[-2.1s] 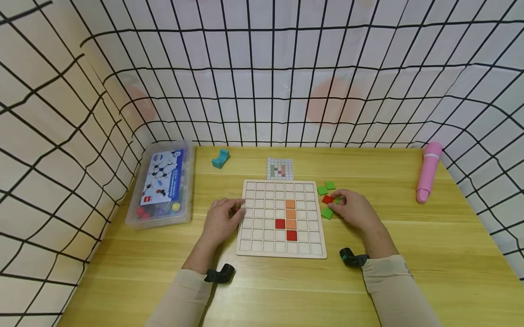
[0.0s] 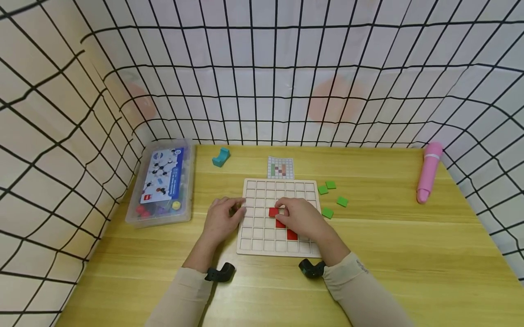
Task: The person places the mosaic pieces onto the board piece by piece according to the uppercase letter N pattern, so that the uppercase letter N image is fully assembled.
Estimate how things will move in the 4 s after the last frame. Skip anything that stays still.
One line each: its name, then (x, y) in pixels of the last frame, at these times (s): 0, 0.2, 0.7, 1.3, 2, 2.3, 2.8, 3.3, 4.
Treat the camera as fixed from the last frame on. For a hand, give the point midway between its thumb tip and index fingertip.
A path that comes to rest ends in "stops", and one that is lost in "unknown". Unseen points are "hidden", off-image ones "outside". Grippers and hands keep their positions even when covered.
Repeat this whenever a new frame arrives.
right hand: (278, 213) (276, 212) (275, 211) (276, 212) (310, 209) (323, 212) (331, 213) stops

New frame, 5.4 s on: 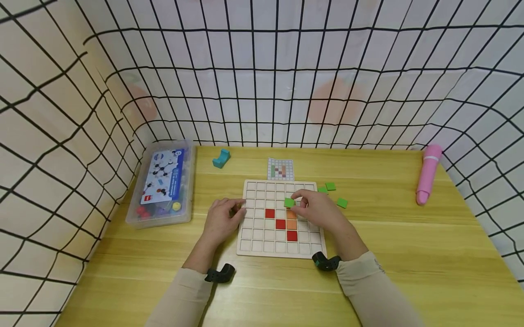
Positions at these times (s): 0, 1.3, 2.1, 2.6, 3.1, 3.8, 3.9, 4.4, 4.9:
green square mosaic tile: (289, 203) (260, 203) stops
right hand: (294, 204) (264, 202) (285, 199) (311, 200) (331, 200) (345, 202) stops

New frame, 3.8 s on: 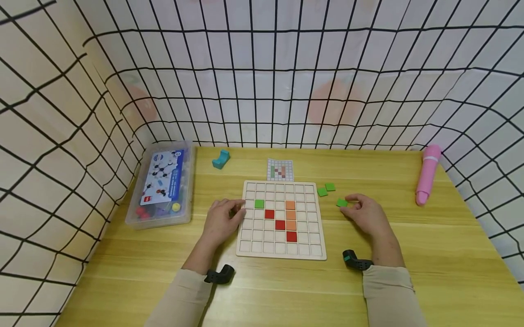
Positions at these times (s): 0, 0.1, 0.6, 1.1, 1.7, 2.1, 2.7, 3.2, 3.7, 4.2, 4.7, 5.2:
green square mosaic tile: (341, 203) (341, 203) (341, 203) (341, 203) (328, 199) (314, 201) (287, 208) (269, 212) (260, 213) stops
right hand: (345, 203) (346, 203) (346, 204) (347, 204) (333, 200) (319, 202) (291, 210) (273, 214) (264, 213) (263, 212) (276, 207) (307, 197)

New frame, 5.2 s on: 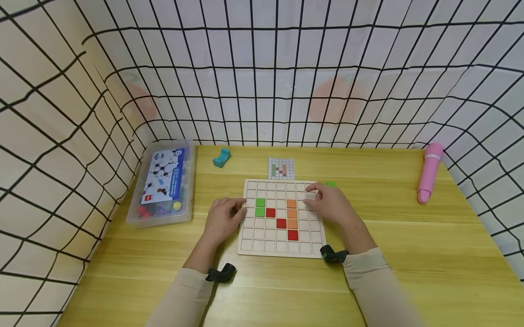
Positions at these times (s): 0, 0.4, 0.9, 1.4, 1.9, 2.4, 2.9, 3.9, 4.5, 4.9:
green square mosaic tile: (323, 190) (323, 190) (323, 190) (323, 190) (323, 190) (323, 191) (323, 192) (314, 201) (297, 211) (288, 218)
right hand: (308, 196) (323, 192) (325, 190) (327, 190) (327, 190) (328, 191) (328, 191) (317, 202) (302, 214) (291, 221)

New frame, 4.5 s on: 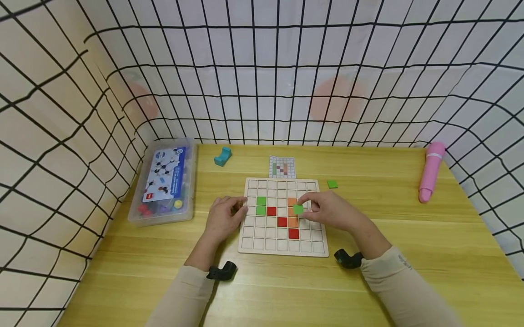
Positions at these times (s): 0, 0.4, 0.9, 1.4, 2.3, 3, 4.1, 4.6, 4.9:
green square mosaic tile: (298, 210) (289, 217) (273, 221) (263, 220) stops
right hand: (302, 213) (292, 220) (277, 223) (267, 221) (264, 220) (293, 203) (338, 184) stops

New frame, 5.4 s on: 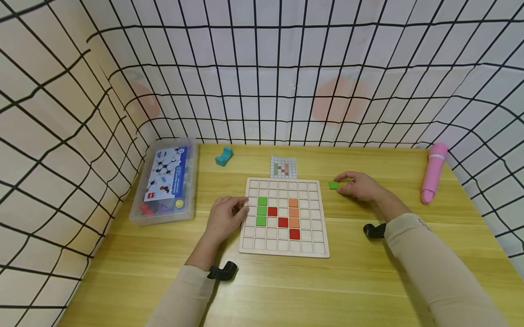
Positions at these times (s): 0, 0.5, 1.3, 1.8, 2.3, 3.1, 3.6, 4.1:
green square mosaic tile: (334, 185) (334, 185) (332, 191) (321, 201) (304, 213) (281, 231) (266, 233) (260, 233)
right hand: (339, 186) (340, 186) (337, 192) (325, 202) (309, 214) (286, 232) (273, 235) (266, 233)

